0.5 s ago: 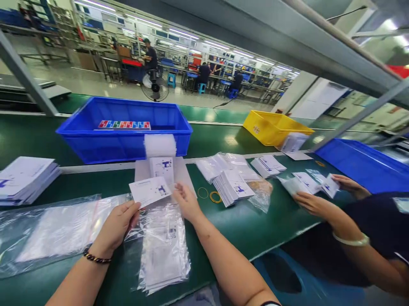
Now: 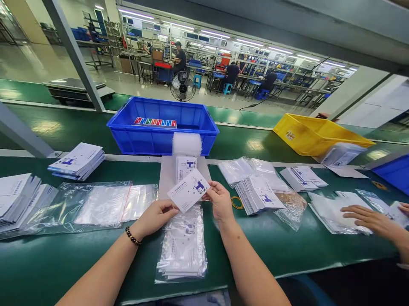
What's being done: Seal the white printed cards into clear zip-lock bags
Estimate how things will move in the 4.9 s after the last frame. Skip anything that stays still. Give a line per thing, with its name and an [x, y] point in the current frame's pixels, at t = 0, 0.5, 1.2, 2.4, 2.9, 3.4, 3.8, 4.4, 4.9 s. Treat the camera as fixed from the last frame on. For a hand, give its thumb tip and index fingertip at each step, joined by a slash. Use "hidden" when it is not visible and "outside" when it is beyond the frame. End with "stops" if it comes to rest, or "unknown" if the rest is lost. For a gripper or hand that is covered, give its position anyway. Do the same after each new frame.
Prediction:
white printed card: [189, 190] [186, 222] [182, 244] [189, 192] stops
clear zip-lock bag: [183, 238] [184, 234] [182, 237] [189, 193] stops
small stack of bagged cards: [182, 249] [182, 249] [182, 249] [184, 257] [184, 262] [183, 249] [194, 234] [187, 250] [208, 236]
left hand: [177, 211]/[180, 215] [180, 211]/[179, 218] [182, 208]/[178, 212] [181, 224]/[183, 208] [182, 228]/[180, 220] [185, 218]/[181, 212] [182, 228]/[189, 225] [176, 239]/[175, 228] [176, 195]/[180, 183]
right hand: [205, 188]/[206, 184] [199, 201]/[196, 200] [189, 209]/[190, 212] [188, 227]/[190, 213] [187, 229]/[193, 223] [192, 219]/[197, 219] [197, 238]/[201, 215] [197, 248]/[210, 213] [200, 243]/[198, 231]

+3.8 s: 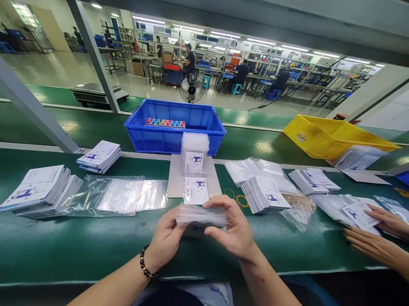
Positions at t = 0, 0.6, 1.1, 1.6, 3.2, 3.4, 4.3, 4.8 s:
small stack of bagged cards: [201, 221] [198, 251] [218, 235] [214, 217] hidden hidden hidden hidden
left hand: [190, 217]/[196, 216] [185, 227]/[184, 218] [186, 189]/[188, 179] [187, 172]/[190, 172] [197, 150]/[182, 138] [195, 148]/[182, 138] unknown
right hand: [203, 225]/[208, 206] [203, 236]/[216, 206] [206, 234]/[204, 223] [205, 222]/[201, 212] [202, 150]/[211, 140] [203, 152]/[211, 141] [206, 141]/[210, 136] [197, 170]/[212, 154]

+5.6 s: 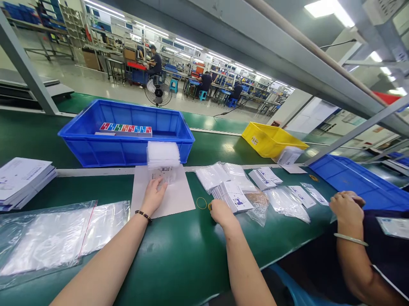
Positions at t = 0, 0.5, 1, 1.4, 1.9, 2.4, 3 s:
yellow rubber band: [211, 207] [211, 205] [206, 202] [204, 199] [207, 198] [171, 190] [169, 188]
left hand: [165, 182]/[164, 178] [166, 182]/[165, 179] [166, 182]/[165, 179] [167, 183]/[165, 179] [167, 184]/[166, 179] [174, 195]/[175, 191] [169, 186]/[168, 190]
right hand: [215, 211]/[209, 212] [217, 197]/[217, 201] [207, 198]/[208, 199] [211, 198]/[208, 196] [209, 195]/[206, 192] [174, 190]/[171, 188] [167, 194]/[168, 187]

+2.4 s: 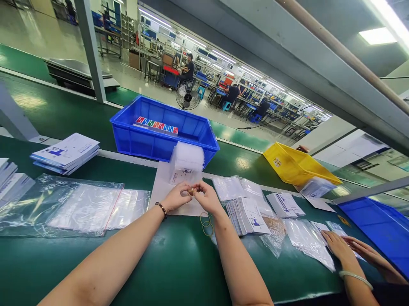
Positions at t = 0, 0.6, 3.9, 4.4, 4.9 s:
thick stack of bagged cards: [186, 164] [186, 164] [173, 275] [176, 274] [180, 273]
left hand: [192, 197]/[194, 193] [189, 187]/[187, 191] [135, 247]/[154, 239] unknown
right hand: [194, 192]/[191, 189] [187, 194]/[189, 187] [226, 250]/[195, 218] unknown

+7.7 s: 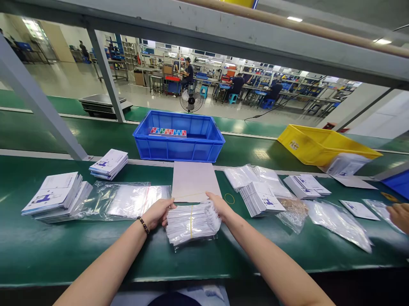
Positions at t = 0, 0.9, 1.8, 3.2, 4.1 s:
thick stack of bagged cards: [192, 223] [198, 226] [196, 224] [165, 232] [156, 234]
yellow rubber band: [191, 225] hidden [198, 222] [169, 232] [161, 234]
yellow rubber band: [190, 198] hidden [198, 223] [169, 233] [161, 234]

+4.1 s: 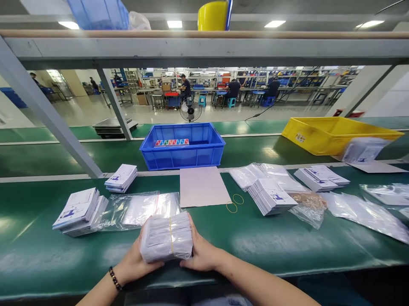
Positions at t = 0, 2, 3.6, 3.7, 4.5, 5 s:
thick stack of bagged cards: [167, 237] [287, 154] [334, 215] [338, 218] hidden hidden
handful of white printed cards: [121, 176] [121, 176] [121, 176] [121, 176] [124, 173] [172, 181]
right hand: [181, 272]/[182, 217] [296, 164]/[284, 156] [291, 206]/[306, 195] [276, 195]/[288, 183] [197, 205]/[193, 195] [209, 200]/[194, 194]

